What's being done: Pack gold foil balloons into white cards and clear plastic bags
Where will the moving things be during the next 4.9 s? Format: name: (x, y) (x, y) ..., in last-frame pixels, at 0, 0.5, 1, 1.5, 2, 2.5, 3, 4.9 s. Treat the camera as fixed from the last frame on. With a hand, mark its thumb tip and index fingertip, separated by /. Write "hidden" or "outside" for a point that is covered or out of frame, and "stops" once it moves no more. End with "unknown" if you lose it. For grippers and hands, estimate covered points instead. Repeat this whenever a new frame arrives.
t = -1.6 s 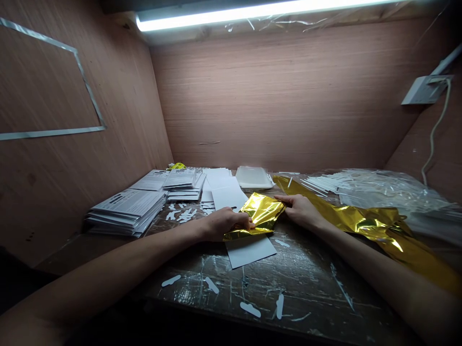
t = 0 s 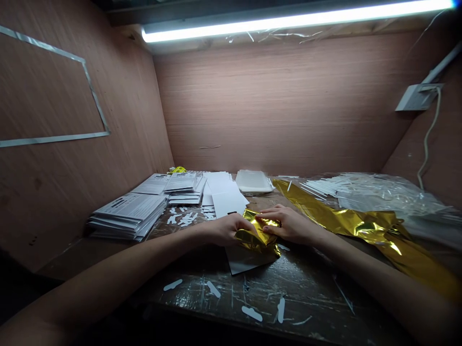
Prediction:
small gold foil balloon: (260, 234) (259, 233) (262, 249) (263, 231) (263, 241) (259, 231) (261, 234) (262, 232)
left hand: (256, 245)/(258, 245) (263, 223)/(245, 236) (250, 268)/(284, 267) (270, 257)/(281, 253) (290, 299)/(296, 295) (280, 287)/(288, 277) (272, 266)/(279, 262) (263, 235)/(261, 241)
right hand: (264, 228)/(254, 220) (263, 225)/(252, 218) (262, 225)/(253, 223) (263, 223)/(251, 206) (263, 223)/(252, 204) (264, 222)/(253, 204) (263, 222)/(257, 199) (265, 223)/(258, 199)

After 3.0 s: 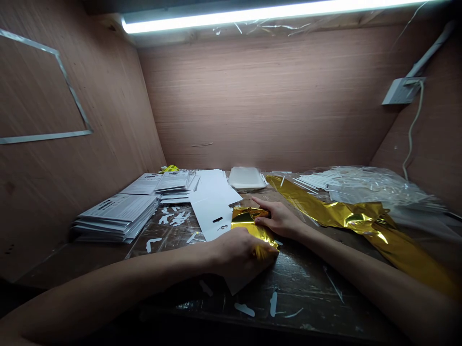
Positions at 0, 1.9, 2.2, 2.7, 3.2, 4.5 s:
left hand: (264, 262)/(272, 258) (256, 232)/(254, 238) (253, 231)/(253, 235) (253, 231)/(257, 233) unknown
right hand: (257, 219)/(250, 196) (258, 220)/(251, 196) (257, 219)/(251, 198) (258, 219)/(252, 198) (257, 218)/(251, 212) (253, 222)/(250, 213)

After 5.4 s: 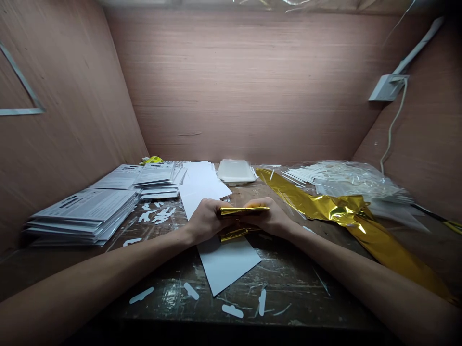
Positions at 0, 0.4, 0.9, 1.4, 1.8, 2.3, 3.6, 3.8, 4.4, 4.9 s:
small gold foil balloon: (240, 217) (240, 218) (239, 219) (239, 228) (238, 227) (238, 223) (243, 218) (236, 199) (234, 220) (224, 245)
left hand: (239, 221)/(236, 220) (239, 222)/(237, 221) (236, 220)/(239, 217) (235, 223)/(243, 224) (229, 221)/(241, 221) (230, 218)/(230, 214) (230, 235)/(245, 231) (226, 206)/(238, 203) (214, 197)/(199, 178) (205, 177)/(192, 165)
right hand: (241, 221)/(242, 218) (241, 221)/(244, 220) (245, 220)/(242, 217) (247, 220)/(242, 219) (252, 217)/(246, 221) (252, 215)/(244, 215) (263, 214)/(238, 203) (259, 213)/(245, 187) (244, 222)/(239, 225) (230, 263)/(219, 252)

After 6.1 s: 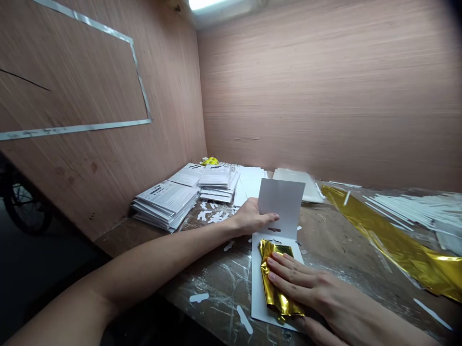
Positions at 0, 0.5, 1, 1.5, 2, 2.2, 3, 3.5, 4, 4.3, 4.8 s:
small gold foil balloon: (279, 279) (276, 280) (278, 288) hidden hidden hidden hidden hidden hidden hidden hidden
white folding card with printed back: (276, 239) (280, 241) (284, 266) (278, 276) (283, 277) (284, 274) (298, 220) (296, 220) (294, 221) (293, 220) (285, 227)
left hand: (282, 219)/(281, 213) (275, 233)/(283, 229) (251, 264)/(294, 248) (265, 299)/(287, 258) (272, 302)/(287, 255) (280, 281)/(279, 235) (274, 222)/(262, 211) (271, 220)/(270, 212) (268, 217)/(268, 209) (274, 223)/(276, 214) (279, 225)/(280, 222)
right hand: (306, 324)/(265, 276) (290, 316)/(260, 279) (291, 307)/(272, 290) (309, 293)/(318, 307) (290, 275)/(295, 223) (293, 269)/(299, 219) (311, 235)/(300, 225) (308, 237)/(298, 227) (306, 237)/(298, 228) (306, 238)/(298, 232) (303, 244)/(292, 238)

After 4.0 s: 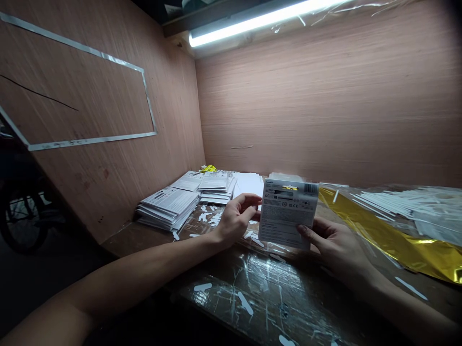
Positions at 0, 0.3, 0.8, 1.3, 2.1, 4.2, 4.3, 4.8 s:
white folding card with printed back: (287, 214) (287, 214) (282, 221) (281, 221) (278, 217) (299, 217) (300, 217) (291, 223)
left hand: (262, 209)/(262, 203) (267, 214)/(269, 206) (271, 214)/(273, 214) (273, 224)/(277, 221) (268, 195)/(265, 195) unknown
right hand: (297, 224)/(291, 220) (296, 225)/(291, 224) (294, 230)/(285, 228) (294, 228)/(290, 232) (298, 225)/(293, 225) (311, 221)/(315, 228) (312, 220)/(314, 227) (307, 226)/(309, 233)

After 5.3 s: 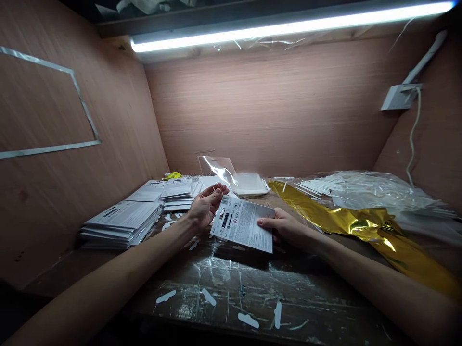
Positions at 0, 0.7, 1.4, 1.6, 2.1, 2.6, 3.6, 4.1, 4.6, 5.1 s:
white folding card with printed back: (243, 224) (256, 203) (263, 200) (263, 200) (263, 198) (245, 198) (238, 200) stops
clear plastic bag: (219, 173) (231, 190) (235, 189) (234, 187) (231, 188) (236, 193) (236, 197) stops
left hand: (220, 191)/(220, 185) (225, 199)/(235, 197) (228, 201)/(240, 201) (229, 202)/(241, 202) (231, 203)/(241, 204) (224, 194)/(226, 193) (239, 203)/(236, 200) (233, 198)/(233, 197) (236, 201)/(236, 200) (236, 203)/(234, 203)
right hand: (257, 222)/(263, 229) (267, 203)/(269, 209) (274, 197)/(275, 202) (274, 195)/(279, 205) (275, 194)/(279, 201) (262, 207)/(263, 217) (255, 210)/(259, 222) stops

